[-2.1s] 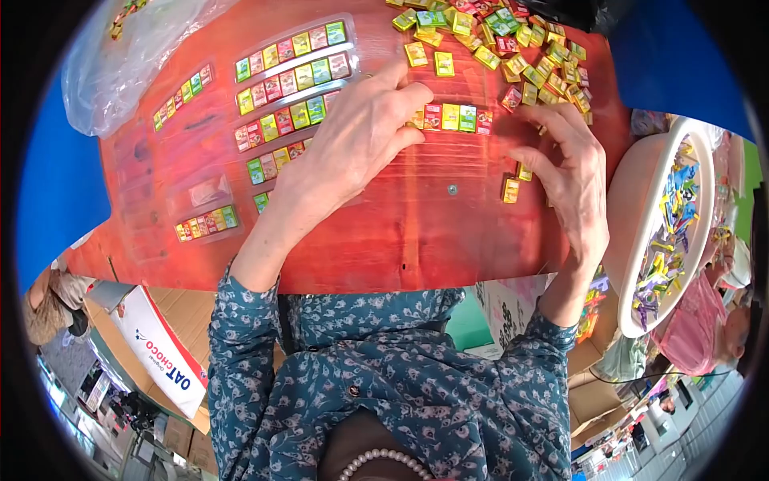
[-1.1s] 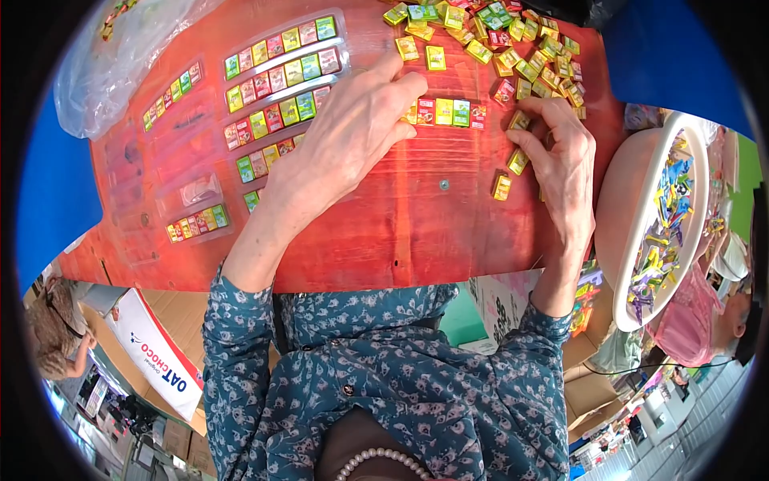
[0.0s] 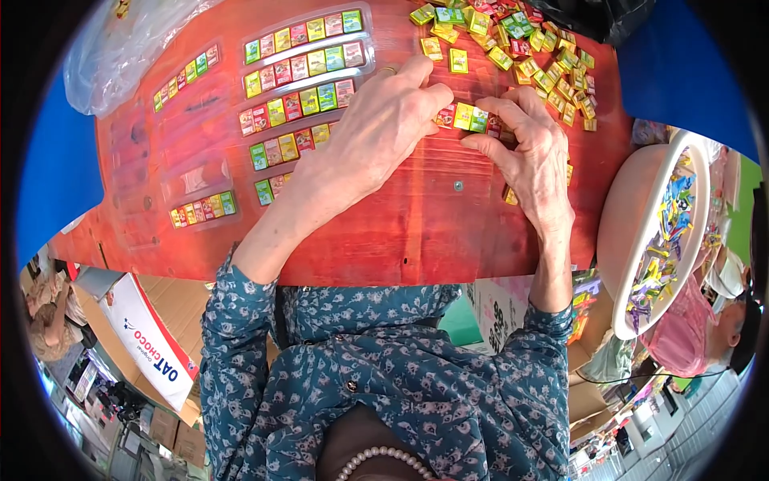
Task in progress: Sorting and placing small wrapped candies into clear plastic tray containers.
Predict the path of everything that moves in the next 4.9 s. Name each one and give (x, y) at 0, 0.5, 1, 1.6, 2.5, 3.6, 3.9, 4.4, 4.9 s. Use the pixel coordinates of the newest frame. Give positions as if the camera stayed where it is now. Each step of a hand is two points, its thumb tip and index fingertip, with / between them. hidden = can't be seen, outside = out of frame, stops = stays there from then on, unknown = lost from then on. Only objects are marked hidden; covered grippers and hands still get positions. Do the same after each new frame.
row of multicolored wrapped candies: (463, 117) (463, 118) (473, 115) (422, 119) (205, 99) stops
left hand: (427, 126)/(434, 100) (428, 123)/(437, 99) (451, 117)/(445, 109) (383, 141)/(373, 138) (195, 115)/(185, 96) (177, 111)/(174, 104) (177, 121)/(175, 109) (175, 123)/(173, 110) (177, 110)/(175, 105)
right hand: (470, 139)/(482, 104) (465, 138)/(475, 104) (482, 129)/(489, 99) (430, 134)/(423, 92) (218, 106)/(205, 86) (241, 88)/(233, 81) (240, 89)/(233, 81) unknown

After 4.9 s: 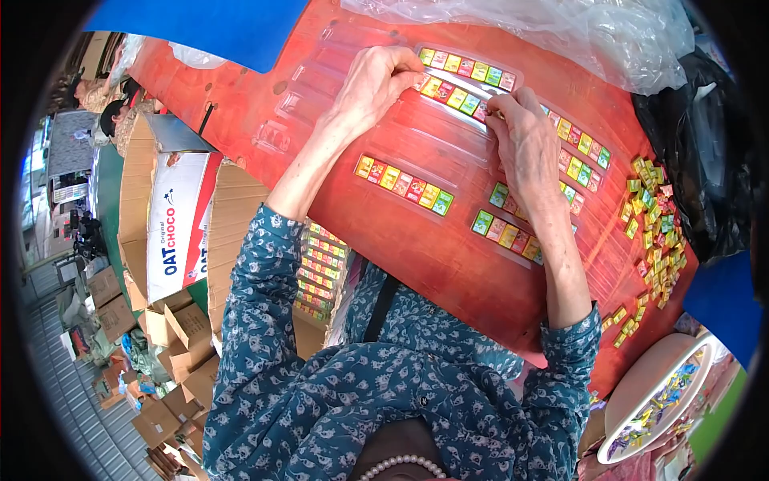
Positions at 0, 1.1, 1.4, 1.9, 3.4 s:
left hand: (418, 76)/(417, 69) (403, 85)/(403, 66) (417, 86)/(416, 71) (414, 84)/(414, 70) (419, 89)/(418, 68)
right hand: (492, 115)/(494, 106) (491, 117)/(491, 106) (517, 111)/(512, 97) (509, 133)/(495, 107) (480, 104)/(474, 90)

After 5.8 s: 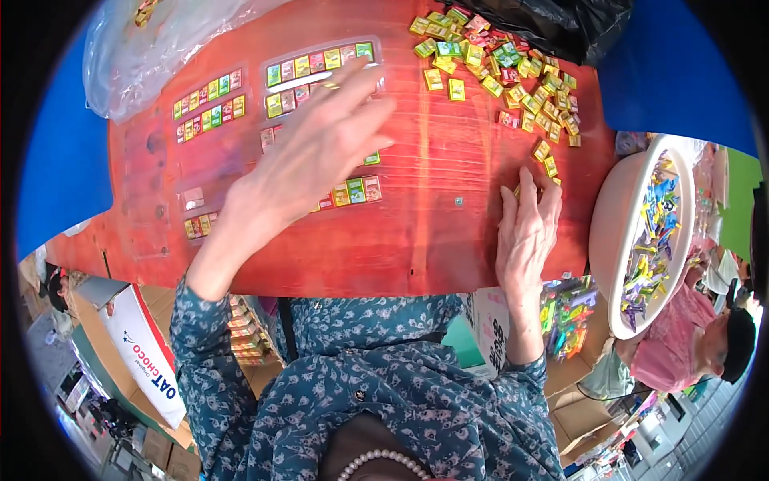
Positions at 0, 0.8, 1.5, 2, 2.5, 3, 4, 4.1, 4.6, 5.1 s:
green wrapped candy: (447, 48) (447, 48) (447, 48) (447, 48) (447, 48) (447, 48) (447, 48) (447, 48) (420, 134) (507, 118)
yellow wrapped candy: (457, 89) (457, 89) (457, 89) (457, 100) (458, 97) (459, 107) stops
red wrapped candy: (508, 119) (508, 119) (503, 101) (491, 103) (479, 105) (467, 108) stops
yellow wrapped candy: (433, 79) (433, 79) hidden hidden hidden hidden hidden (440, 97) stops
left hand: (369, 138)/(380, 98) (443, 56)/(446, 40) (440, 107)/(432, 96) (444, 111)/(446, 93) (445, 103)/(439, 98) (446, 111)/(445, 102) (454, 117)/(458, 90) (446, 111)/(448, 89) (426, 102)/(428, 85) (427, 104)/(425, 89)
right hand: (507, 193)/(525, 169) (505, 156)/(509, 118) (510, 112)/(512, 97) (501, 108)/(505, 99) (485, 99)/(488, 87) (474, 98)/(477, 87) (480, 127)/(475, 93) (478, 127)/(473, 93) (419, 148)/(430, 130) (502, 124)/(508, 103)

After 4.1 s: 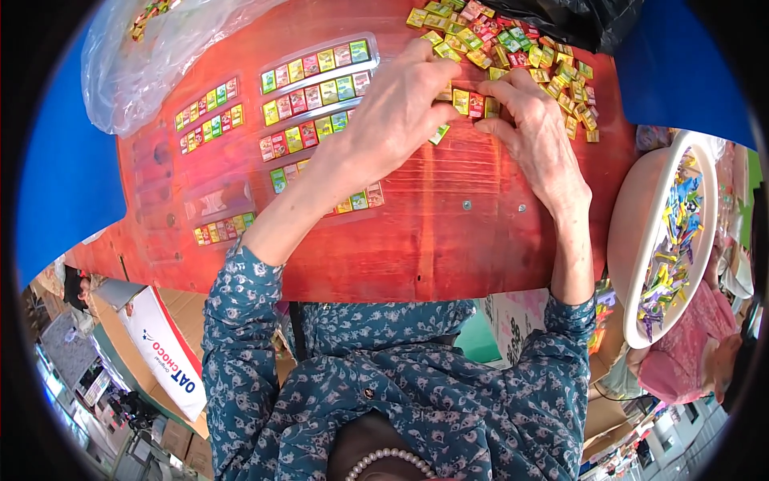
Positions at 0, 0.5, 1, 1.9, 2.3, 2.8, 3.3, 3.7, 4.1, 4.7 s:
green wrapped candy: (440, 133) (424, 134) (518, 112) (501, 110) stops
yellow wrapped candy: hidden (523, 133) hidden hidden hidden (515, 135) (511, 108) stops
left hand: (453, 107)/(453, 83) (431, 98)/(432, 80) (432, 101)/(430, 84) (452, 114)/(448, 83) (451, 120)/(450, 89) (442, 125)/(455, 82) (448, 123)/(450, 85) (451, 122)/(450, 87) (443, 125)/(458, 82) (449, 125)/(446, 93)
right hand: (489, 123)/(482, 87) (426, 148)/(437, 128) (514, 119)/(519, 96) (501, 124)/(500, 94) (498, 123)/(497, 93) (521, 149)/(525, 119) (514, 124)/(514, 99) (508, 124)/(506, 91) (506, 123)/(501, 92) (543, 120)/(544, 101)

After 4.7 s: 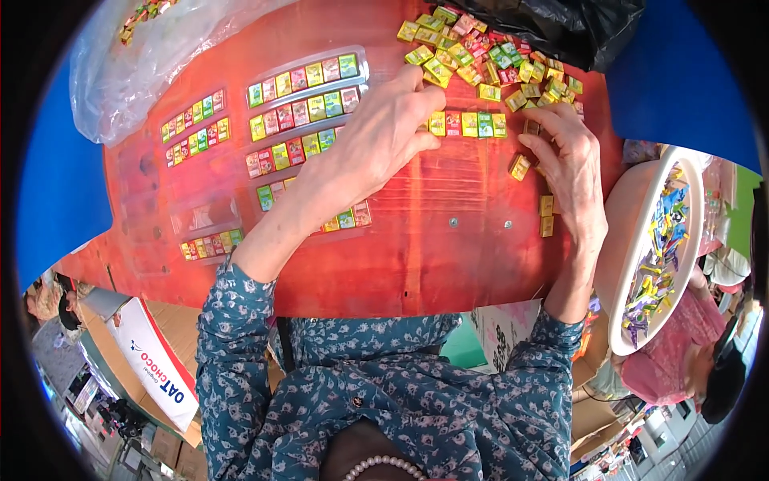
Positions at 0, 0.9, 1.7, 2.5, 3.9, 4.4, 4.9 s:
left hand: (433, 140)/(431, 108) (428, 141)/(426, 110) (429, 138)/(425, 108) (424, 136)/(425, 106) (421, 131)/(417, 106) (417, 132)/(417, 101) (404, 118)/(436, 79)
right hand: (528, 135)/(529, 115) (512, 94)/(516, 76) (497, 61)/(500, 46) (527, 90)/(529, 72) (494, 64)/(497, 48) (491, 59)/(490, 44) (459, 115)/(446, 101)

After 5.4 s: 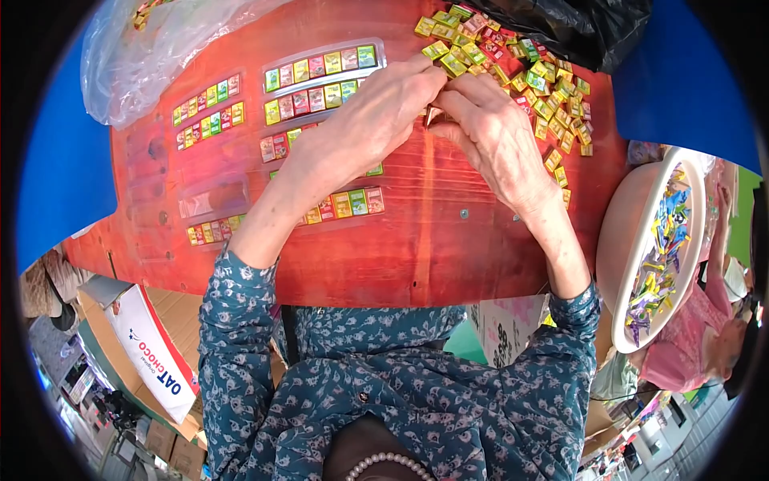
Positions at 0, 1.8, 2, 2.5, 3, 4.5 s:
yellow wrapped candy: hidden (511, 118) (513, 120) (513, 123) (535, 134) hidden
left hand: (416, 108)/(438, 82) (485, 115)/(508, 82) (447, 103)/(456, 78) (443, 133)/(446, 101) (443, 131)/(441, 110) (448, 136)/(446, 112)
right hand: (448, 123)/(449, 109) (510, 121)/(516, 107) (527, 129)/(529, 113) (517, 134)/(517, 112) (530, 144)/(539, 123) (503, 70)/(502, 64)

